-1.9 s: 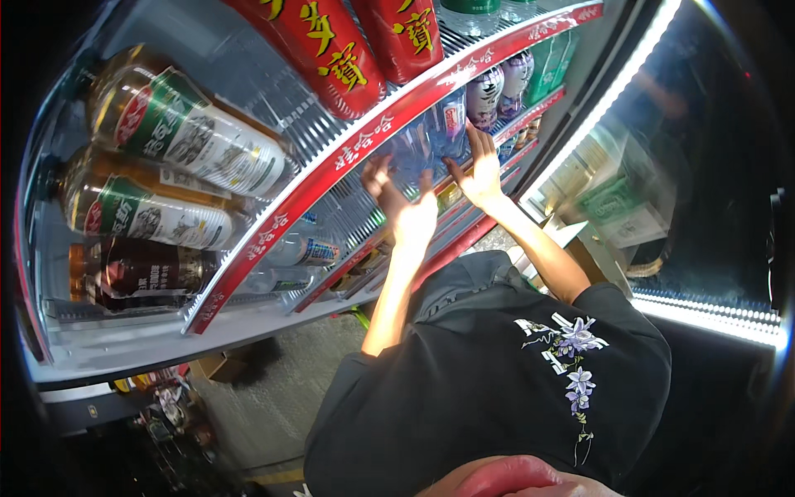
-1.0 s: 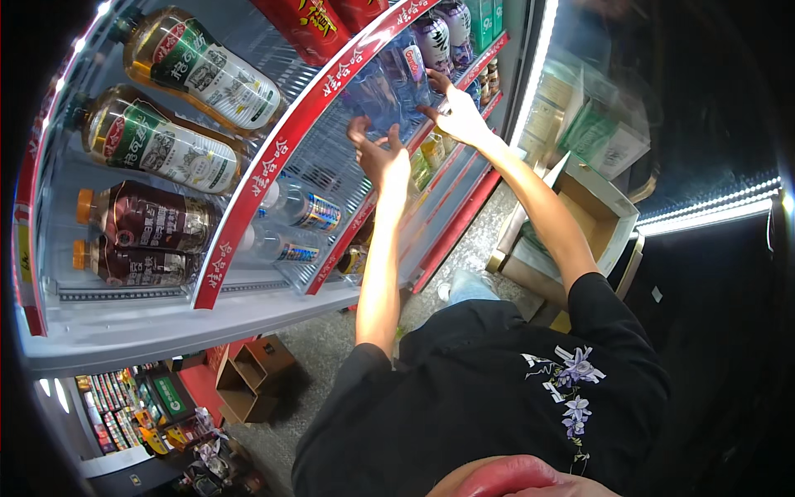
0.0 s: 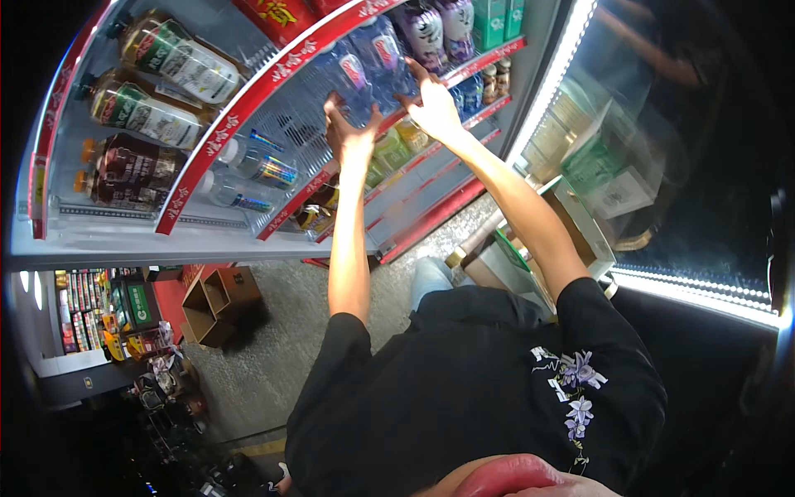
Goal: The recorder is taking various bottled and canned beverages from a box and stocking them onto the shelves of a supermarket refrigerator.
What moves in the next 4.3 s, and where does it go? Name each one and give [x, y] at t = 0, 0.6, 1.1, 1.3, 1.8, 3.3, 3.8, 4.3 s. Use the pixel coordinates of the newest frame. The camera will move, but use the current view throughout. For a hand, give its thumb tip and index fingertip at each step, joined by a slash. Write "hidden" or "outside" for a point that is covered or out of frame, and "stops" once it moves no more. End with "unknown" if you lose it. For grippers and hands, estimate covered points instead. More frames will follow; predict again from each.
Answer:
amber tea bottle with white cap: hidden [519, 216] [519, 216] [514, 218] [509, 225] [307, 128] [301, 123] [300, 132]
amber tea bottle with white cap: hidden [538, 243] [521, 250] [523, 253] [525, 256] [356, 109] [339, 104] [331, 106]
left hand: [380, 105]/[336, 90] [467, 236]/[475, 223] [526, 229]/[514, 214] [517, 239]/[505, 225] [501, 237]/[498, 212] [333, 129]/[280, 127] [316, 145]/[277, 124] [305, 145]/[273, 131]
right hand: [399, 95]/[411, 57] [537, 268]/[541, 259] [508, 237]/[530, 250] [514, 246]/[535, 256] [516, 247]/[534, 254] [356, 129]/[346, 89] [338, 116]/[323, 70] [356, 115]/[325, 89]

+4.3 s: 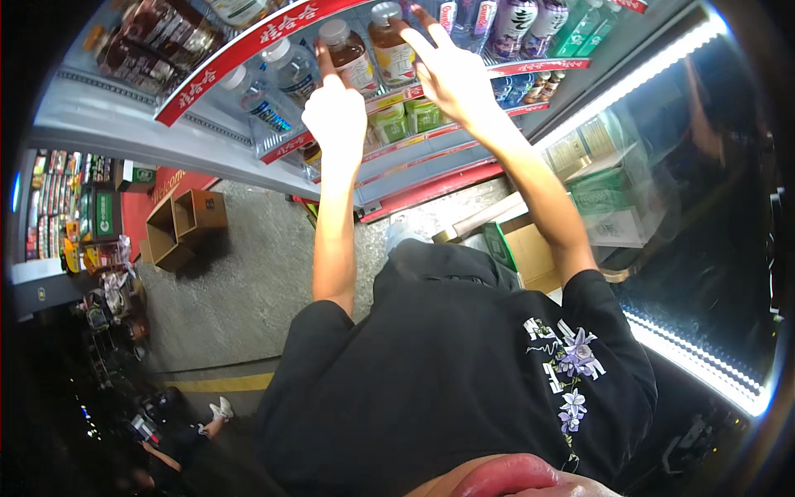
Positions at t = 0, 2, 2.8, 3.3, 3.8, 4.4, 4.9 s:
left hand: [350, 76]/[321, 50] [366, 283]/[369, 287] [387, 303]/[387, 304] [402, 285]/[402, 288] [422, 238]/[421, 239] [404, 267]/[403, 269] [404, 277]/[401, 279]
right hand: [419, 65]/[402, 27] [500, 301]/[504, 304] [506, 262]/[511, 258] [504, 261]/[509, 258] [497, 258]/[505, 254] stops

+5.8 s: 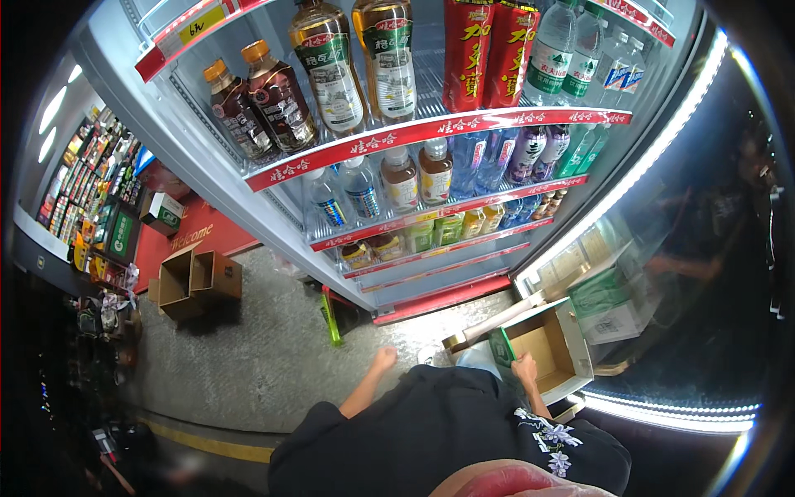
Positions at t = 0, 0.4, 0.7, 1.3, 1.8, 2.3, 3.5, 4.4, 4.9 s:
red herbal tea bottle: [468, 52] [468, 52] [468, 52] [480, 52] [472, 264] [457, 307] hidden [512, 324] [512, 324]
red herbal tea bottle: [511, 55] [511, 55] [511, 55] [548, 77] [559, 326] [515, 340] stops
golden kvass bottle with green cap: [329, 68] [329, 68] [329, 68] [329, 68] [329, 68] [329, 68] [329, 68] [323, 52] [471, 233]
golden kvass bottle with green cap: [388, 58] [388, 58] [388, 58] [388, 58] [388, 58] [388, 58] [388, 58] [389, 49] [506, 300]
left hand: [395, 349]/[397, 353] [411, 306]/[412, 298] [441, 246]/[436, 221] [514, 68]/[476, 39] [484, 286]/[485, 259] [489, 322]/[485, 304] [417, 253]/[421, 246] [377, 63]/[285, 50] [480, 246]/[426, 159]
right hand: [517, 361]/[522, 357] [511, 358]/[512, 356] [516, 290]/[515, 279] [530, 79]/[572, 57] [547, 333]/[561, 320] [512, 338]/[514, 338] [525, 322]/[523, 322] [381, 88]/[407, 33] [474, 239]/[502, 192]

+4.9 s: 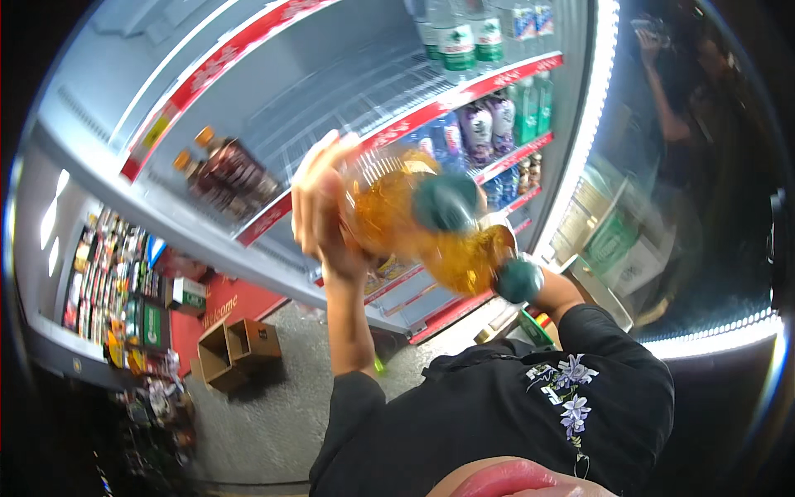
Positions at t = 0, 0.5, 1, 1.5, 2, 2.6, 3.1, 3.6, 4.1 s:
clear water bottle with pink label: [422, 149] [422, 149] [422, 149] [422, 149] [422, 149] [425, 146] [470, 209] [530, 269] [546, 277]
clear water bottle with pink label: [451, 140] [451, 140] [451, 140] [451, 140] [451, 140] [452, 136] [536, 188] [576, 315] [588, 323]
golden kvass bottle with green cap: [395, 201] [464, 289] [511, 275] [559, 314] hidden hidden hidden hidden [579, 313]
golden kvass bottle with green cap: [475, 258] [565, 317] [558, 322] [558, 317] stops
left hand: [416, 212]/[334, 157] [461, 259]/[473, 276] [520, 260]/[517, 262] [551, 266]/[554, 269] [475, 244]/[476, 238] [438, 153]/[431, 122] [487, 198]/[464, 179] [547, 254]/[541, 263] [568, 279]/[562, 273]
right hand: [432, 215]/[440, 165] [556, 326]/[569, 311] [563, 325]/[562, 323] [564, 302]/[557, 302] [561, 298]/[562, 297] [441, 147]/[456, 105] [510, 198]/[544, 167] [570, 295]/[570, 298] [573, 298]/[566, 296]

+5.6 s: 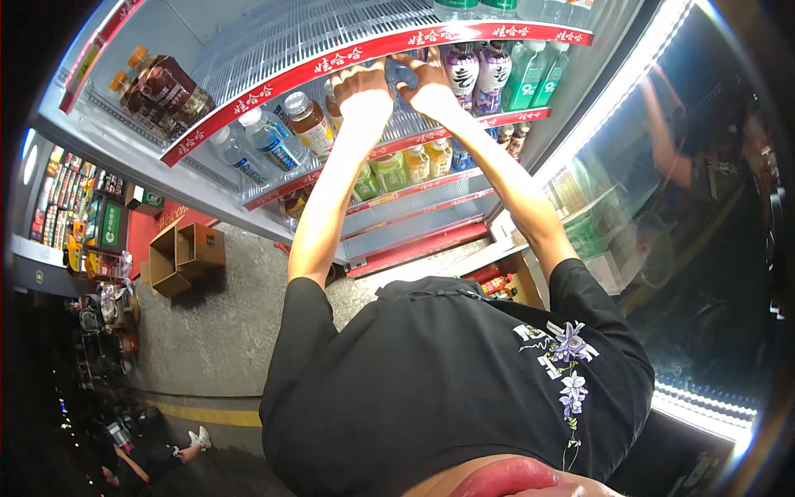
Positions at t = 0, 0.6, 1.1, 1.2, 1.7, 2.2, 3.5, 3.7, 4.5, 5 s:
clear water bottle with pink label: [370, 97] [393, 112] [456, 225] [449, 240] [470, 259] [496, 305] [502, 278] stops
clear water bottle with pink label: [410, 84] [437, 90] [508, 240] [505, 268] [509, 307] [519, 299] hidden hidden hidden hidden
water bottle with green cap and label: hidden hidden hidden hidden hidden hidden outside outside [468, 260] [505, 280]
water bottle with green cap and label: hidden hidden hidden hidden hidden hidden outside [542, 9] [501, 322] [508, 301]
left hand: [383, 87]/[380, 52] [410, 112]/[421, 86] [467, 185]/[458, 171] [468, 197]/[465, 194] [499, 220]/[496, 227] [490, 240]/[494, 237] outside [493, 3]/outside [491, 271]/[488, 259] [517, 262]/[517, 262]
right hand: [401, 83]/[396, 57] [419, 110]/[415, 88] [510, 241]/[528, 218] [507, 262]/[514, 243] [504, 296]/[509, 298] [491, 293]/[489, 294] outside [534, 30]/[577, 3] [500, 309]/[515, 322] [508, 272]/[501, 268]

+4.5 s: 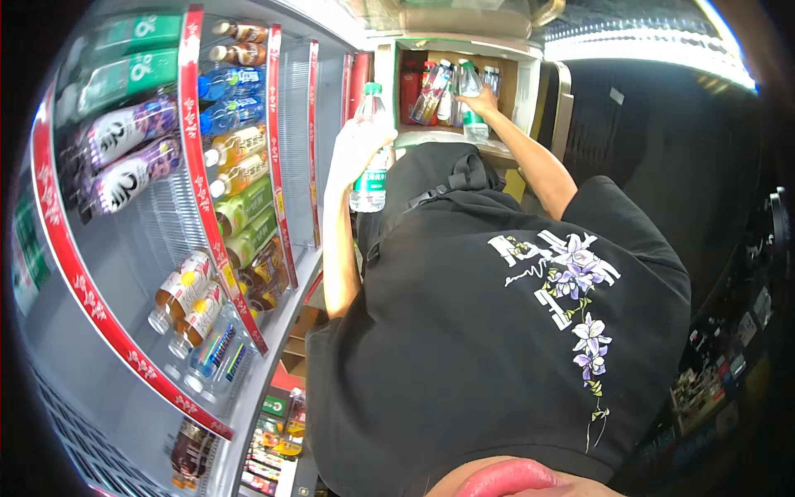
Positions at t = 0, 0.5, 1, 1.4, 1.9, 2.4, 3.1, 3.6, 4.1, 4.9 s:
water bottle with green cap and label: [369, 152] [419, 100] [432, 102] [432, 102] [432, 102] [432, 102] [432, 102] [432, 102] [432, 102] hidden
water bottle with green cap and label: [472, 102] [451, 89] [451, 89] [451, 89] [451, 89] [451, 89] [451, 89] [451, 89] [451, 89] hidden
water bottle with green cap and label: hidden hidden hidden hidden hidden [78, 432] [373, 135] [417, 103] [473, 98] hidden
left hand: [393, 134]/[380, 121] [398, 93]/[400, 84] [289, 163]/[280, 147] unknown
right hand: [456, 98]/[481, 86] [413, 86]/[405, 89] [421, 78]/[425, 80] unknown

